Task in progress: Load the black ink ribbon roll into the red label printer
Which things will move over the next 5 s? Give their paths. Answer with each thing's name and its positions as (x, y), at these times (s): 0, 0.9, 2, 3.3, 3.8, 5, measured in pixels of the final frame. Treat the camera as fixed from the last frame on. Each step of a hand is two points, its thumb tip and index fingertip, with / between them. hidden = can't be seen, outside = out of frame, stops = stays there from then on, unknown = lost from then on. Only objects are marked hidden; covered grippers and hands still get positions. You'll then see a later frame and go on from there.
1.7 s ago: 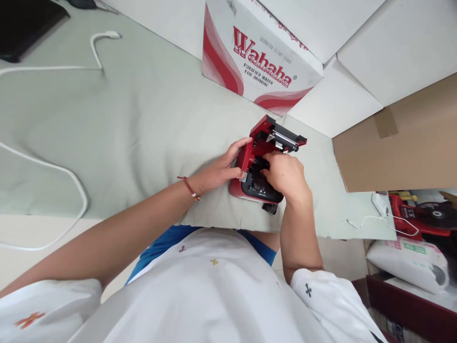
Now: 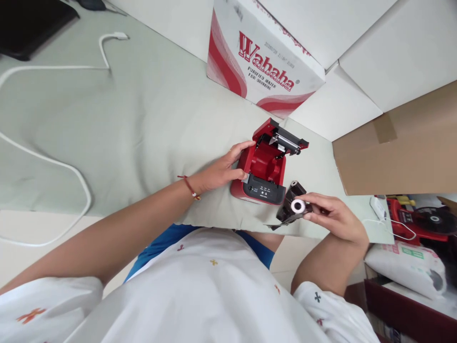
black ink ribbon roll: (297, 207) (263, 166) hidden (261, 170) (285, 174) (295, 200)
left hand: (248, 177)/(257, 144) (248, 177)/(257, 143) (253, 167)/(262, 174) (249, 180)/(256, 146) stops
right hand: (300, 212)/(292, 200) (263, 187)/(256, 173) (259, 208)/(255, 197) (272, 168)/(266, 164) (284, 181)/(283, 173) (301, 203)/(300, 196)

